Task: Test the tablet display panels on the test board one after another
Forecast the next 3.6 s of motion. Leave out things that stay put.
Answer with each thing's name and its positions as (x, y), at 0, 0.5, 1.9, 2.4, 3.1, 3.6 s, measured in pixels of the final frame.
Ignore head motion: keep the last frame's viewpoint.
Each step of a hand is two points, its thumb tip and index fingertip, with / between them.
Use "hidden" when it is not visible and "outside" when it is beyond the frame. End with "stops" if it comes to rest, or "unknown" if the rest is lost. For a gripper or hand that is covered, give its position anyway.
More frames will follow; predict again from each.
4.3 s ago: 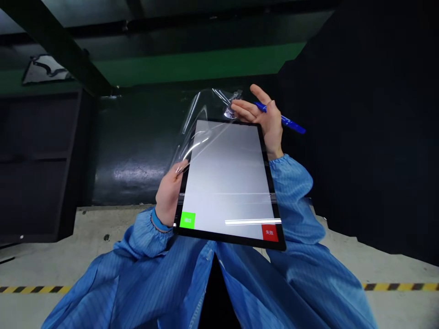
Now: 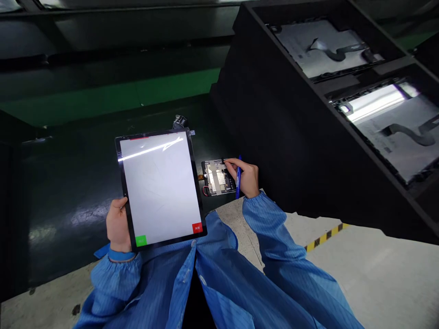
tablet display panel: (162, 189) (162, 188) (158, 212) (157, 211) (132, 191) (47, 84)
blue pen: (239, 178) (224, 200) (208, 194) (215, 189) (192, 140) (198, 136)
right hand: (227, 163)/(223, 162) (201, 183)/(198, 177) (186, 192)/(196, 185) (187, 181)/(198, 174) (181, 129)/(174, 112) (191, 125)/(188, 113)

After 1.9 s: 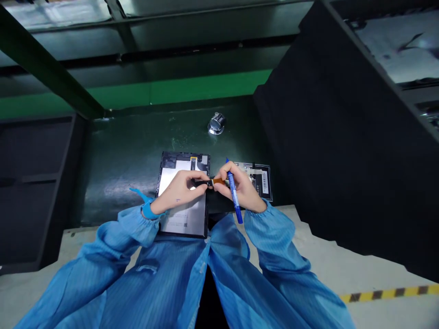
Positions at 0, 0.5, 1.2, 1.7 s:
tablet display panel: (183, 196) (183, 194) (167, 171) (121, 75)
blue pen: (234, 192) (243, 188) (227, 138) (233, 134)
test board with orange flex cable: (252, 182) (253, 181) (241, 180) (241, 180)
left hand: (206, 185)/(211, 189) (199, 187)/(197, 192) (138, 190)/(158, 177) (161, 72)/(158, 68)
right hand: (213, 184)/(223, 180) (216, 174)/(228, 170) (218, 125)/(215, 108) (229, 123)/(228, 111)

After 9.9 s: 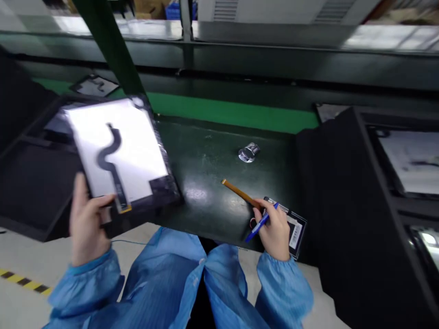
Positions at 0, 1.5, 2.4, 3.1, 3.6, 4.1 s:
tablet display panel: (117, 163) (199, 183) (194, 178) (197, 179) stops
blue pen: (261, 223) (211, 219) (260, 214) (242, 222) (236, 225) (229, 224)
test board with orange flex cable: (283, 227) (248, 216) (268, 217) (253, 214) (255, 216) (257, 216)
left hand: (132, 192)/(116, 165) (201, 161)/(199, 164) (194, 172)/(189, 183) (196, 188)/(196, 197) (213, 201)/(211, 207) (214, 201)/(213, 207)
right hand: (254, 208)/(252, 199) (190, 200)/(196, 212) (240, 201)/(248, 203) (219, 200)/(230, 207) (219, 204)/(227, 210) (222, 210)/(224, 209)

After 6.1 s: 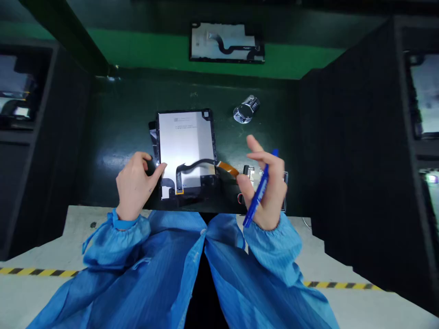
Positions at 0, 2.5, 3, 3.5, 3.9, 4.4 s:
tablet display panel: (187, 154) (201, 175) (201, 173) (200, 170) stops
blue pen: (260, 189) (288, 224) (288, 192) (285, 193) (286, 193) (229, 201)
left hand: (164, 163)/(155, 160) (166, 172)/(176, 170) unknown
right hand: (234, 175)/(243, 159) (271, 190)/(271, 184) (279, 174)/(272, 171) (279, 175)/(272, 171) (278, 174)/(273, 171) (217, 182)/(218, 170)

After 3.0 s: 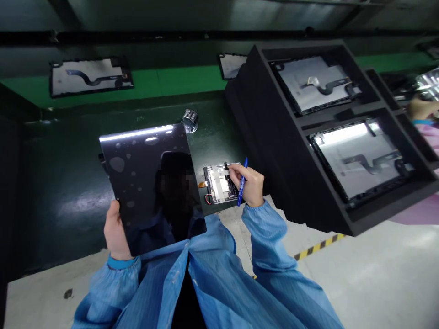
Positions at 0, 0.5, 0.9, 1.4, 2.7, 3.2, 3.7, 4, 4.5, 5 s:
tablet display panel: (163, 189) (162, 187) (162, 186) (164, 185) (187, 200) (185, 197) (187, 200) (189, 201) (201, 196) (204, 197)
blue pen: (243, 182) (241, 183) (241, 183) (188, 207) (308, 243) (332, 226) (234, 158) (240, 156) (234, 136) (234, 137)
clear protective film: (163, 188) (162, 186) (162, 184) (164, 184) (187, 222) (193, 210) (170, 199) (118, 182) (125, 148) (120, 151)
right hand: (232, 169)/(227, 168) (232, 169)/(226, 168) (231, 169)/(227, 168) (174, 194)/(171, 183) (248, 246)/(290, 271) (254, 229)/(258, 237) (200, 164)/(212, 123) (209, 162)/(211, 102) (220, 112)/(203, 113) (219, 120)/(206, 115)

